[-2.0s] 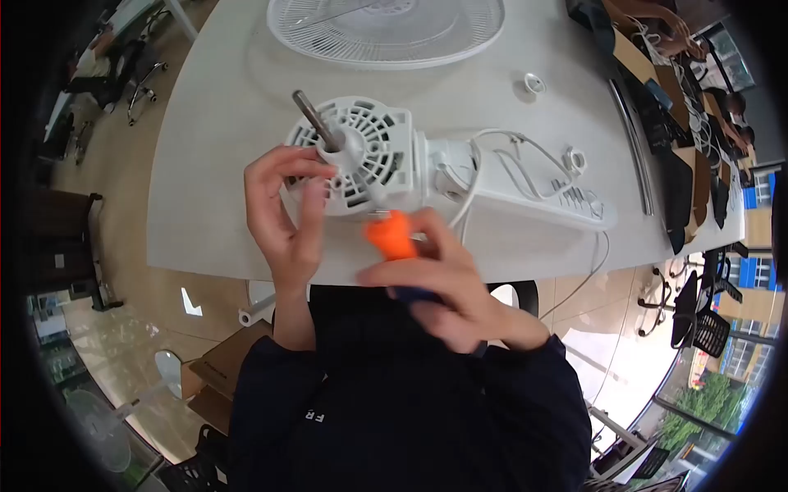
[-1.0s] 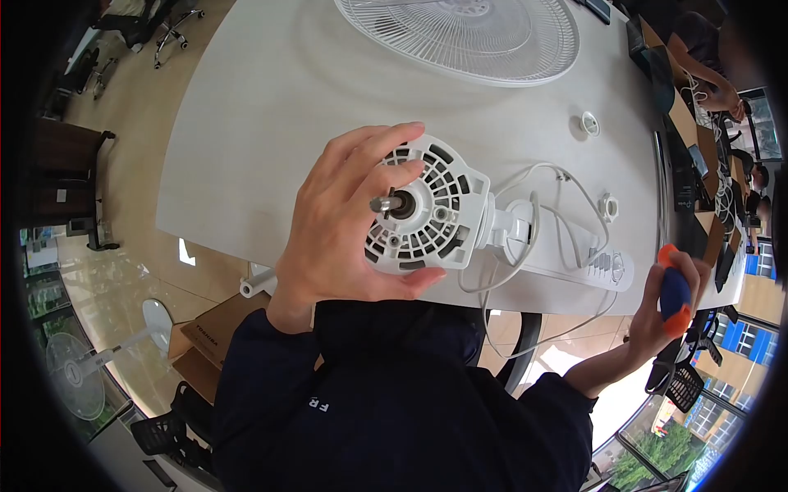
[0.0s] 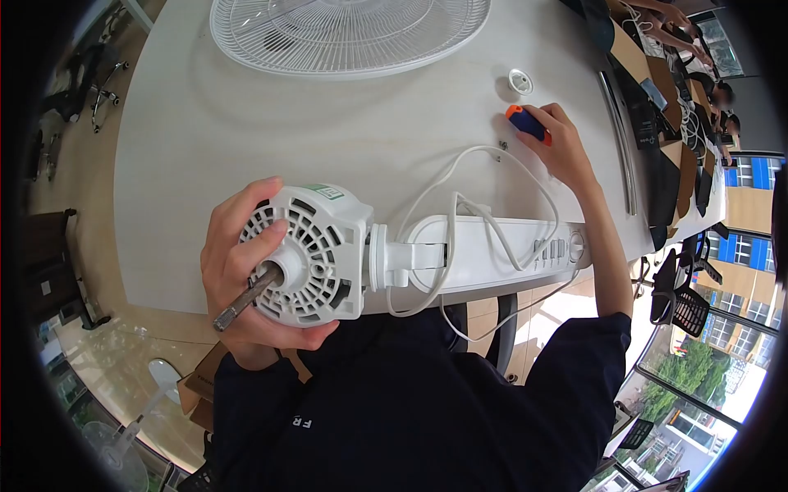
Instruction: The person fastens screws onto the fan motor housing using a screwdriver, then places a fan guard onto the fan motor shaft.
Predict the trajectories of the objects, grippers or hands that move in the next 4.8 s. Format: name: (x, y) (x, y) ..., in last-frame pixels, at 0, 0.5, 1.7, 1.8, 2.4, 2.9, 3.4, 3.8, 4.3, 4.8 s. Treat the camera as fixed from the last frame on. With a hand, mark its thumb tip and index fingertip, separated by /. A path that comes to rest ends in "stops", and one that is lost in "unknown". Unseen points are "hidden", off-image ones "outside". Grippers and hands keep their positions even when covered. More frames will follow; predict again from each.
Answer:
white fan motor housing with stand column: (310, 256) (310, 250) (300, 258) (299, 259) (279, 250) (277, 261) (279, 253) stops
small metal screw: hidden hidden hidden hidden (377, 277) (366, 280) (356, 283) (348, 285) (355, 267) (357, 263)
left hand: (347, 318)/(283, 226) (340, 317)/(273, 222) (331, 306)/(282, 224) (324, 307)/(277, 227) (317, 305)/(255, 216) (303, 311)/(263, 227) (309, 305)/(258, 211) (300, 309)/(263, 198) (300, 305)/(268, 195) (293, 308)/(270, 198)
right hand: (520, 136)/(522, 110) (529, 146)/(530, 121) (548, 145)/(544, 143) (541, 157)/(537, 156) (392, 280)/(386, 270) (358, 273)/(358, 257) (358, 269)/(352, 258) (348, 284)/(343, 271) (353, 281)/(355, 263) (353, 275)/(354, 253)

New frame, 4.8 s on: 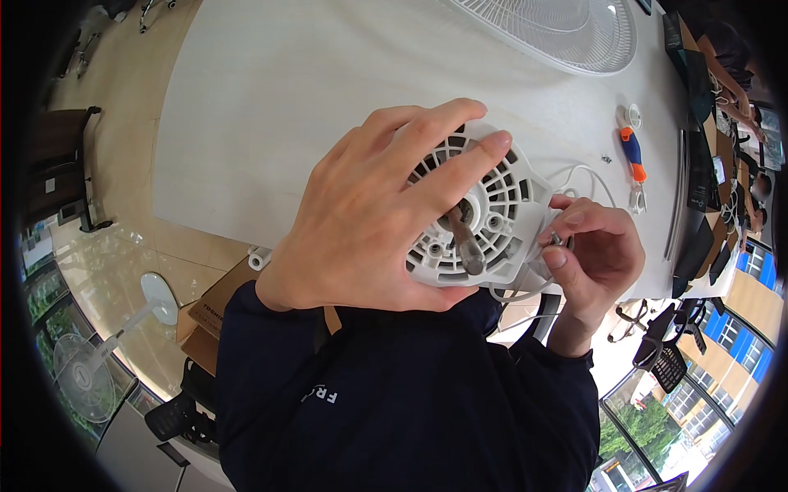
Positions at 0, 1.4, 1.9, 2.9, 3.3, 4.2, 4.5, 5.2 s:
orange and blue screwdriver: (637, 165) (637, 165) (637, 165) (637, 165) (636, 160) (669, 248) (661, 239) (598, 360)
small metal screw: (554, 240) hidden hidden hidden (494, 214) (509, 209) stops
left hand: (441, 267)/(508, 148) (450, 257)/(508, 145) (452, 256)/(509, 144) (450, 259)/(514, 145) (444, 258)/(507, 142) (457, 252)/(511, 135) stops
right hand: (541, 249)/(559, 230) (529, 241)/(509, 207) (525, 241)/(503, 204) (661, 168)/(671, 149) (629, 165)/(638, 150) (706, 275)/(699, 153) (690, 256)/(694, 150) unknown

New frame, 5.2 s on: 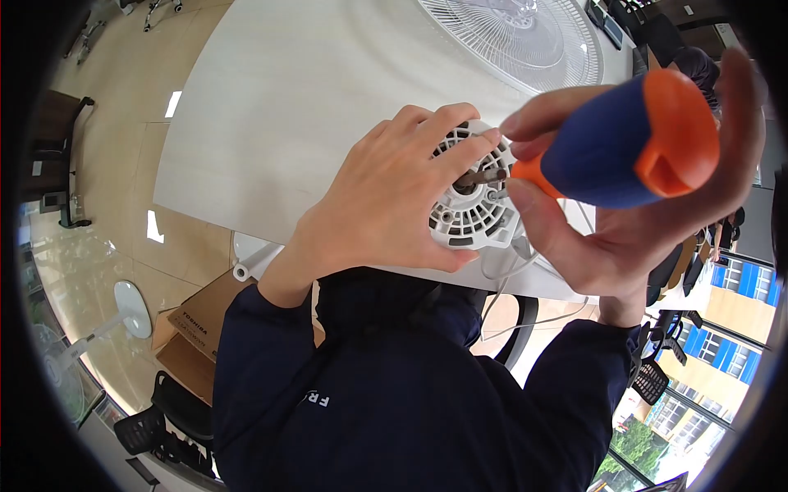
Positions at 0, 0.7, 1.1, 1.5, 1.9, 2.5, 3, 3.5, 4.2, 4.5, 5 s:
orange and blue screwdriver: (573, 157) (598, 189) (624, 174) (628, 175) (609, 163) (606, 171) (616, 170) (606, 168) (611, 158) (634, 176) (715, 166)
right hand: (509, 182)/(680, 54) (622, 314)/(651, 149) (633, 319)/(697, 63) (696, 305)/(677, 82) (632, 309)/(678, 124) (636, 296)/(675, 121) (633, 298)/(676, 124) (636, 281)/(667, 113) (642, 284)/(655, 123) (652, 286)/(668, 102) (685, 149)/(687, 99)

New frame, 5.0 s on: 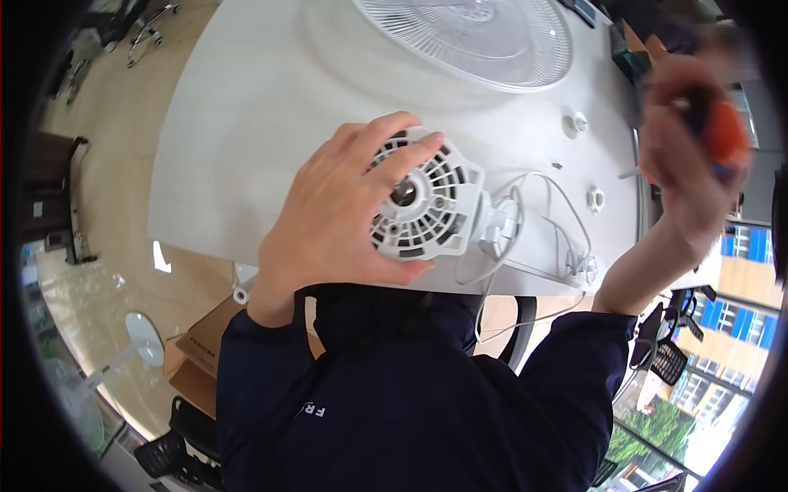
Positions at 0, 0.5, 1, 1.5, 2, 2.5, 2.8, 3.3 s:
white fan motor housing with stand column: (421, 197) (421, 198) (421, 198) (429, 188) (429, 175) (433, 185) stops
orange and blue screwdriver: (693, 133) (581, 169) (579, 168) (560, 242) (444, 253) (476, 275) stops
small metal screw: hidden (558, 165) hidden hidden hidden (411, 225) hidden hidden
left hand: (408, 252)/(441, 144) (406, 249)/(446, 142) (406, 250)/(438, 140) (419, 245)/(444, 133) stops
right hand: (653, 119)/(648, 58) (565, 172)/(568, 163) (566, 173)/(571, 174) (513, 252)/(514, 231) (443, 243)/(414, 219) (457, 250)/(424, 231) (459, 257)/(412, 228) (458, 262)/(409, 233)

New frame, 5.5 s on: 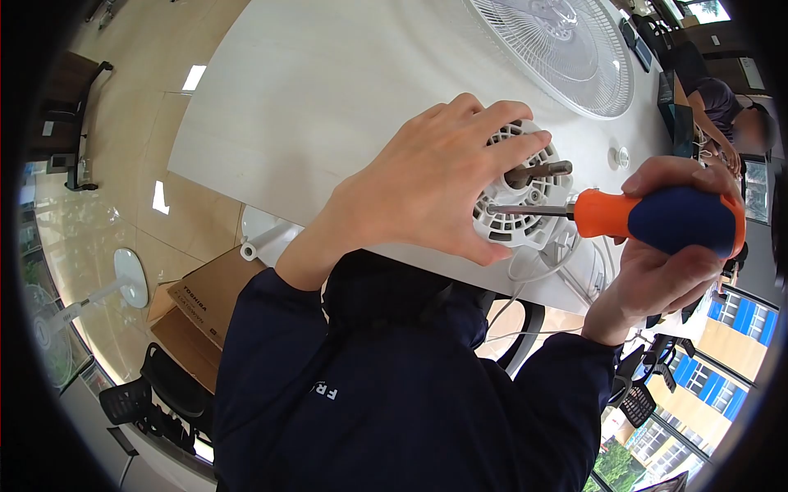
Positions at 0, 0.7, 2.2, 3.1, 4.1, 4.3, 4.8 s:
white fan motor housing with stand column: hidden (521, 186) (504, 184) (493, 183) (521, 243) (503, 228) (510, 230)
orange and blue screwdriver: (619, 215) (625, 217) (594, 247) (666, 247) (687, 279) (675, 250) (684, 238)
right hand: (714, 289)/(686, 158) (721, 280)/(692, 151) (538, 375)/(658, 125) (726, 387)/(673, 51) (687, 398)/(636, 74) unknown

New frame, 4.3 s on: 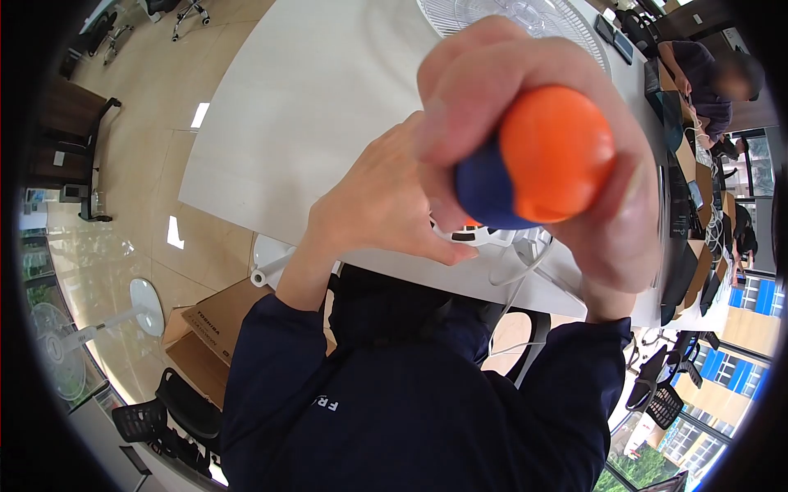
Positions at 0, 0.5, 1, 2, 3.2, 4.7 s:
white fan motor housing with stand column: (474, 231) (481, 232) (462, 217) (474, 234) (457, 231) (475, 186)
orange and blue screwdriver: (507, 176) (556, 173) (562, 146) (557, 185) (522, 196) (588, 155)
left hand: (461, 242)/(483, 160) (459, 241)/(483, 152) (464, 250)/(480, 144) (470, 240)/(476, 144) (458, 240)/(482, 155) (467, 245)/(469, 172)
right hand: (636, 257)/(430, 33) (610, 350)/(445, 86) (626, 310)/(426, 85) (672, 312)/(429, 128) (598, 354)/(476, 152) (656, 204)/(592, 22)

